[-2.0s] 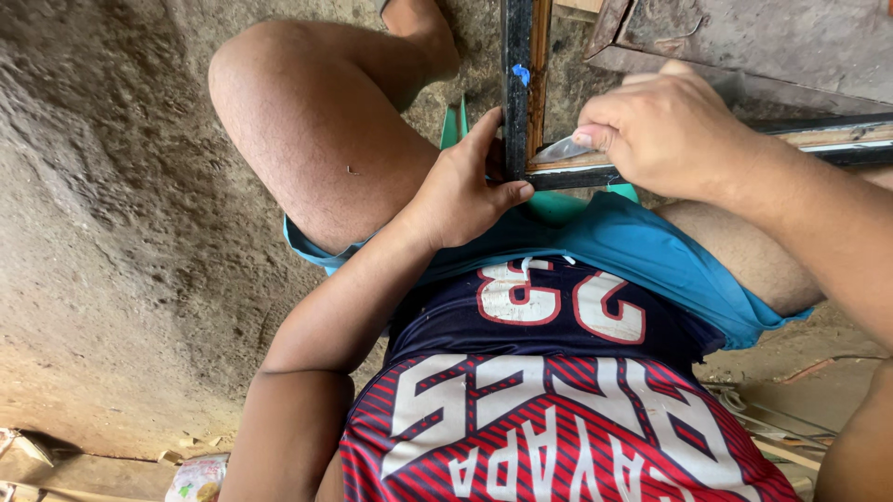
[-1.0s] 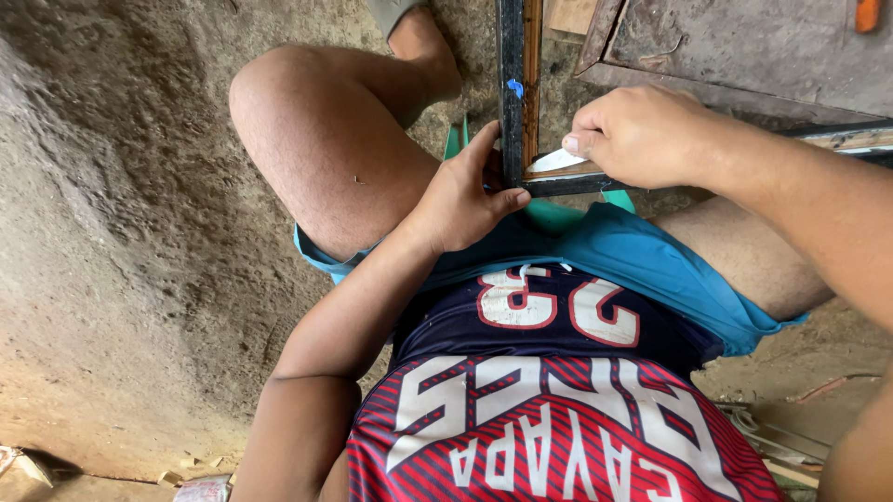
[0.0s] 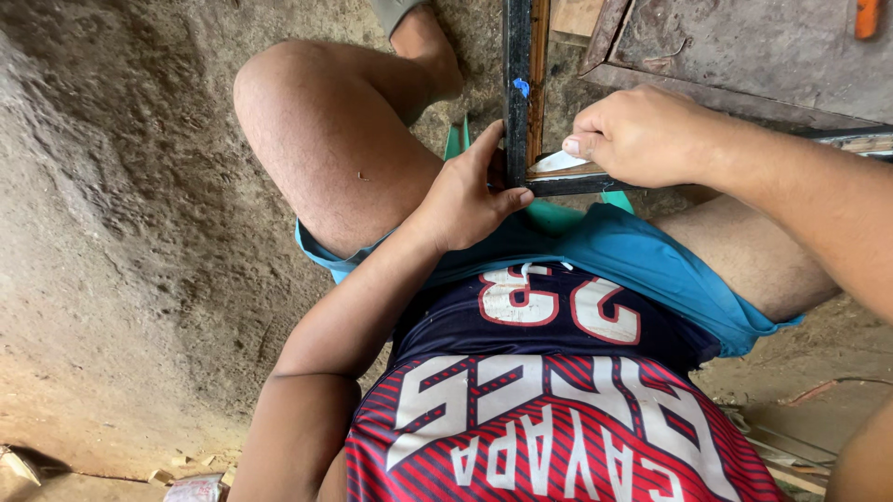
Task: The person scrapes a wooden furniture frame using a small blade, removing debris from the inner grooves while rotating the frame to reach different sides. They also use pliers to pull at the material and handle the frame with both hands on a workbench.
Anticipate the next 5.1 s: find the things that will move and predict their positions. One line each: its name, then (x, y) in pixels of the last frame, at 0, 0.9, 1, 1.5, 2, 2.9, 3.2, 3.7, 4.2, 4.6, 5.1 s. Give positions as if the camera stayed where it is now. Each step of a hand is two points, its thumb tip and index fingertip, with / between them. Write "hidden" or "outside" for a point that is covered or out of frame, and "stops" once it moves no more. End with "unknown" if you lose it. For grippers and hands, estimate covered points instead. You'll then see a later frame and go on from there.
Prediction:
flat pointed steel blade: (621, 137) (627, 126) (627, 128) (627, 135) (639, 129) (635, 136) (630, 138) (630, 137) (582, 189) (584, 171) (586, 159)
left hand: (528, 199)/(508, 121) (529, 197)/(508, 123) (529, 197)/(508, 122) (526, 198)/(508, 123) (544, 197)/(514, 124) (546, 195)/(516, 119) (546, 196)/(513, 117) (546, 197)/(514, 116) (536, 200)/(513, 124) (542, 197)/(517, 128) (544, 192)/(522, 132)
right hand: (567, 146)/(584, 154) (568, 147)/(587, 142) (567, 149)/(582, 141) (570, 163)/(582, 146) (590, 154)/(578, 128) (592, 165)/(591, 150) (571, 176)/(565, 145) (585, 160)/(587, 154) (555, 189)/(552, 172) (541, 182)/(551, 172) (543, 174)/(558, 159)

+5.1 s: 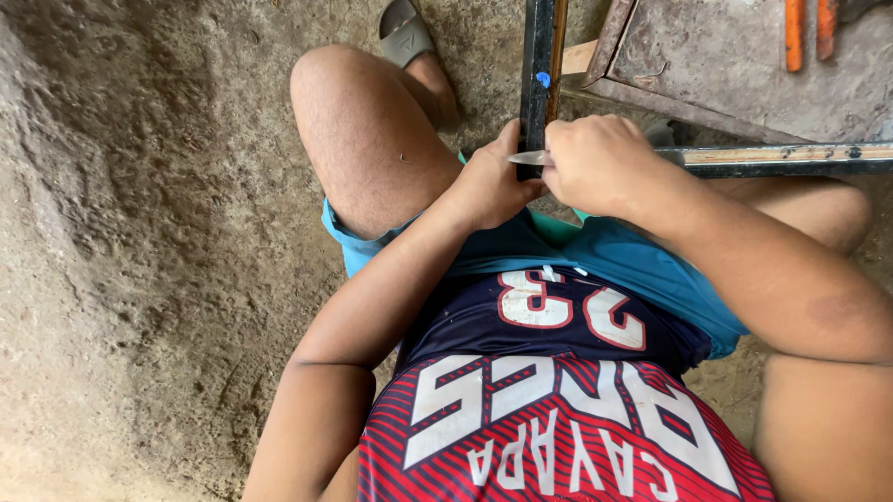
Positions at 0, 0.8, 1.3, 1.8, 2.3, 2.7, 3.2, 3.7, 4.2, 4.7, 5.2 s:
flat pointed steel blade: (589, 151) (664, 103) (722, 66) stops
orange-handled pincers: (809, 28) hidden hidden (826, 4) (737, 120) (632, 143) (621, 149) (600, 148) (583, 121) (715, 31) (857, 6)
left hand: (549, 186)/(530, 134) (523, 174)/(517, 103) (505, 87)/(528, 99) (498, 69)/(516, 81) (518, 80)/(528, 90) (526, 87)/(532, 82) (532, 101)/(525, 89) (548, 186)/(504, 79) (545, 180)/(506, 73) (548, 188)/(512, 80) (528, 146)/(524, 96)
right hand: (550, 166)/(563, 155) (689, 67)/(721, 37) unknown

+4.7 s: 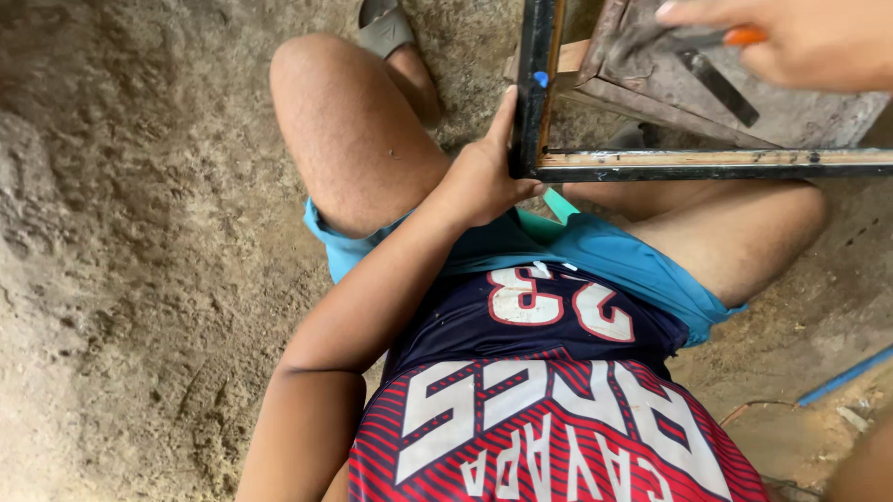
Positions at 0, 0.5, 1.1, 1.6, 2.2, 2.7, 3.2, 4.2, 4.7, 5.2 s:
black-painted wooden frame: (534, 113) (530, 116) (537, 120) (538, 123) (535, 115) (544, 119) (539, 151) (605, 182) (700, 141) (729, 200)
flat pointed steel blade: (717, 85) (717, 85) (736, 72) (652, 146) (660, 134) (774, 157) (786, 199) outside hidden hidden
orange-handled pincers: (698, 38) (826, 19) stops
left hand: (538, 190)/(503, 80) (518, 148)/(512, 96) (510, 98)/(533, 123) (541, 128)/(534, 122) (538, 132)/(524, 119) (552, 137)/(520, 104) outside outside outside (637, 147)/(617, 144)
right hand: (752, 51)/(684, 27) (747, 76)/(772, 42) (706, 85)/(724, 78) (618, 144)/(622, 131) (592, 157)/(599, 156) (712, 150)/(719, 146) (746, 197)/(762, 189) (836, 157)/(873, 152) outside unknown

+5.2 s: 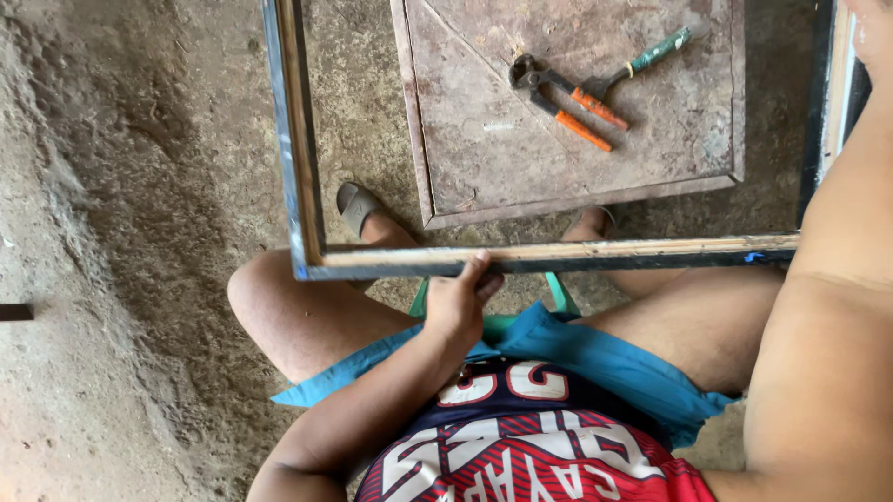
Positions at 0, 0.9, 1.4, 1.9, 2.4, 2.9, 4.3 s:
black-painted wooden frame: (586, 257) (585, 242) (463, 256) (431, 268) stops
flat pointed steel blade: hidden hidden (574, 258) (429, 242) (427, 217) (424, 211) (436, 219)
left hand: (477, 254)/(472, 254) (511, 266)/(533, 267) (323, 186)/(337, 192) (358, 146)/(382, 167) (378, 157)/(399, 184) (390, 166)/(399, 187) (394, 167)/(397, 191)

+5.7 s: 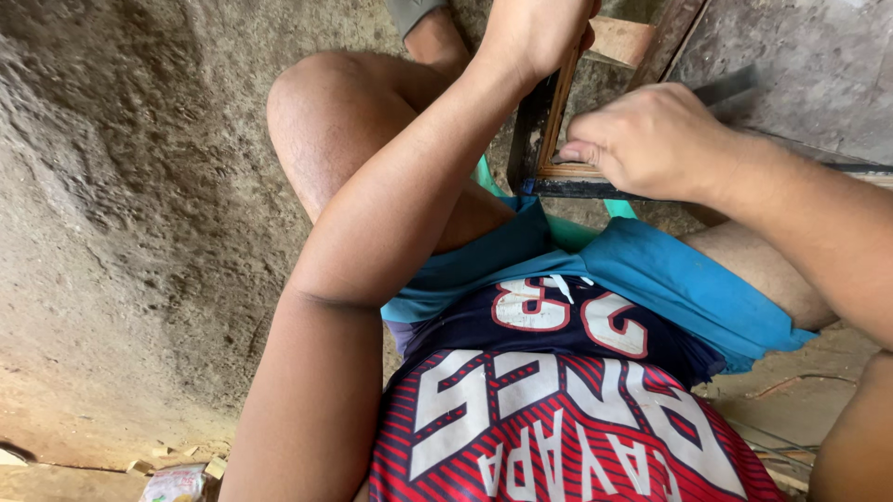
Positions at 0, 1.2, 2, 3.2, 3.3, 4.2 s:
black-painted wooden frame: (568, 181) (575, 180) (576, 176) (579, 168) (576, 171) (697, 167)
flat pointed steel blade: (657, 117) (657, 103) (658, 125) (657, 126) (658, 127) (801, 31)
left hand: outside/(580, 22) outside/(579, 24) outside/(572, 17) outside/(582, 16) outside/(582, 16) outside
right hand: (573, 153)/(590, 151) (614, 137)/(612, 140) (589, 137)/(605, 144) (589, 130)/(619, 151) (585, 132)/(615, 152) (565, 171)/(576, 164)

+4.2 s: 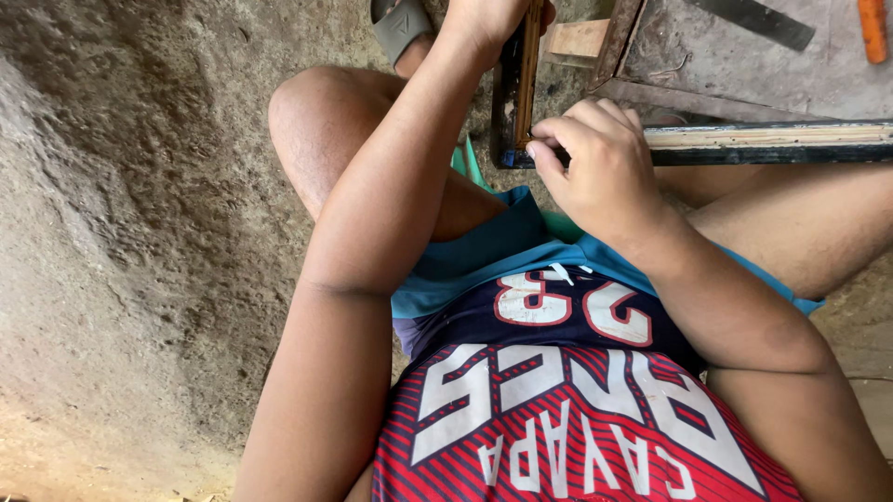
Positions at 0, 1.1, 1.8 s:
black-painted wooden frame: (670, 145) (666, 150) (636, 142)
orange-handled pincers: (873, 25) hidden (605, 128)
left hand: outside/(542, 4) outside outside

